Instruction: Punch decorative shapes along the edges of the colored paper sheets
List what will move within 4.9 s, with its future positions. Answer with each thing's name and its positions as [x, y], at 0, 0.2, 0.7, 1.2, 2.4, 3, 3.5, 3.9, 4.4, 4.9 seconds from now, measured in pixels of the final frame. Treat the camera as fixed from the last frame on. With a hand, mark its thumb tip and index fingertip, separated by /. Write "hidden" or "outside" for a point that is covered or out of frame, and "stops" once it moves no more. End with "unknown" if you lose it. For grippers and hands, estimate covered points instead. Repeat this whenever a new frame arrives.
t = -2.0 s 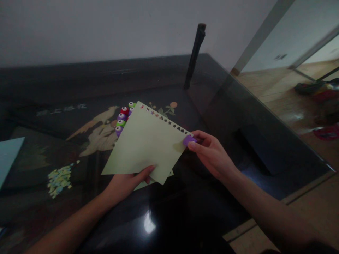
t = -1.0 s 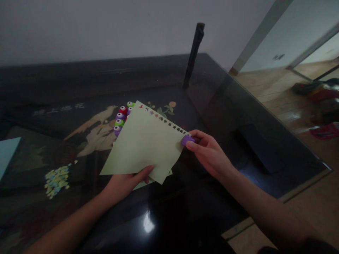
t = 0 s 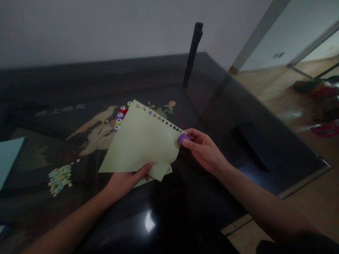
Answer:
light green punched paper sheet: [144, 140] [142, 139] [139, 136] [136, 136] hidden [114, 127] [107, 123] [109, 125] [120, 130] [140, 146]
purple craft punch: [184, 140] [181, 140] [180, 143] [182, 147] [184, 136] [180, 128] [172, 108] [169, 108] [172, 107] [168, 105]
left hand: [150, 165]/[145, 181] [149, 163]/[146, 180] [146, 158]/[144, 177] [145, 157]/[143, 176] unknown
right hand: [180, 142]/[182, 136] [180, 143]/[180, 136] [178, 149]/[173, 137] [187, 154]/[169, 138] [182, 142]/[177, 132] [177, 132]/[175, 126] [172, 113]/[171, 107] [168, 112]/[168, 107] [171, 110]/[169, 104] [170, 103]/[169, 103]

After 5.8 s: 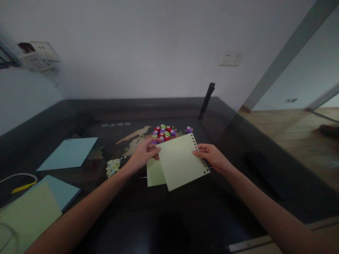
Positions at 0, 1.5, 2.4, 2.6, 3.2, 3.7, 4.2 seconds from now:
light green punched paper sheet: [182, 161] [211, 155] [209, 155] [212, 157] stops
left hand: [162, 150]/[163, 143] [192, 145]/[194, 143] [207, 168]/[209, 157] [207, 169]/[209, 158] [209, 155]/[211, 150] [147, 146]/[149, 146] [151, 156]/[148, 147]
right hand: [192, 152]/[191, 151] [221, 153]/[220, 143] [218, 155]/[214, 151] [219, 156]/[214, 151] [221, 150]/[218, 148] [201, 148]/[198, 148] [175, 150]/[173, 143]

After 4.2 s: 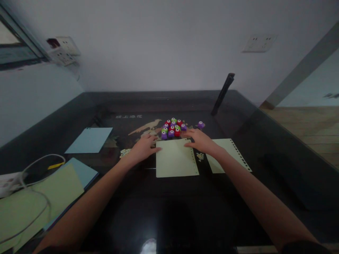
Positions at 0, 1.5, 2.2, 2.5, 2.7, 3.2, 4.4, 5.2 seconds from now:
light green punched paper sheet: [176, 157] [176, 155] [176, 159] [175, 157] [180, 156] [207, 141] [216, 134] [223, 128]
red craft punch: [177, 132] [177, 132] [177, 132] [177, 132] [177, 132] [177, 132] [180, 133] [196, 139]
left hand: [160, 148]/[158, 140] [162, 148]/[161, 144] [163, 145]/[160, 148] unknown
right hand: [185, 145]/[183, 137] [185, 145]/[186, 143] [188, 151]/[190, 150] [187, 150]/[191, 151] [193, 148]/[196, 149] [219, 145]/[220, 146] [228, 142]/[230, 144] [234, 139]/[235, 140]

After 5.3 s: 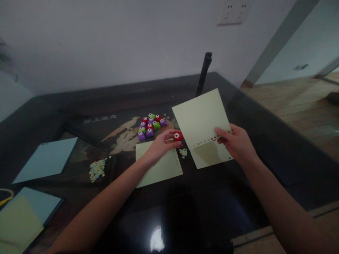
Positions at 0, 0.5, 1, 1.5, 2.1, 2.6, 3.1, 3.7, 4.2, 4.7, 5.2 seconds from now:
red craft punch: [178, 136] [181, 141] [182, 142] [184, 144] stops
left hand: [181, 143]/[180, 134] [183, 142]/[184, 138] [184, 144]/[185, 139] [187, 146]/[185, 142] [188, 147]/[188, 146] stops
right hand: [214, 129]/[216, 129] [215, 128]/[217, 130] [218, 126]/[220, 128] [214, 129]/[218, 132] [213, 130]/[215, 133] [212, 131]/[214, 133] [211, 132]/[212, 134] [209, 134]/[211, 133] stops

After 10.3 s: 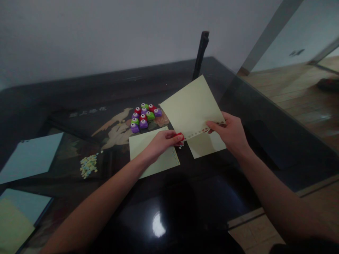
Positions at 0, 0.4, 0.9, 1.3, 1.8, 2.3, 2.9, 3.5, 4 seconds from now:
light green punched paper sheet: [193, 108] [194, 107] [197, 106] [204, 100] [203, 99] [216, 96] [219, 97] [214, 101] [193, 126]
red craft punch: [180, 136] [180, 137] [177, 137] [176, 138] [175, 136] [170, 124] [177, 111] [177, 110] hidden
left hand: [185, 137]/[186, 138] [184, 139]/[186, 136] [182, 144]/[183, 133] [176, 146]/[184, 134] [178, 142]/[182, 131] [176, 129]/[176, 122] [179, 115]/[181, 109] [179, 113]/[179, 104] [174, 113]/[174, 106]
right hand: [207, 123]/[207, 121] [207, 122]/[209, 120] [210, 120]/[212, 118] [217, 117]/[218, 115] [218, 116]/[218, 113] [231, 108]/[232, 105] [236, 105]/[237, 104] [235, 106]/[236, 105] [215, 120]/[212, 117]

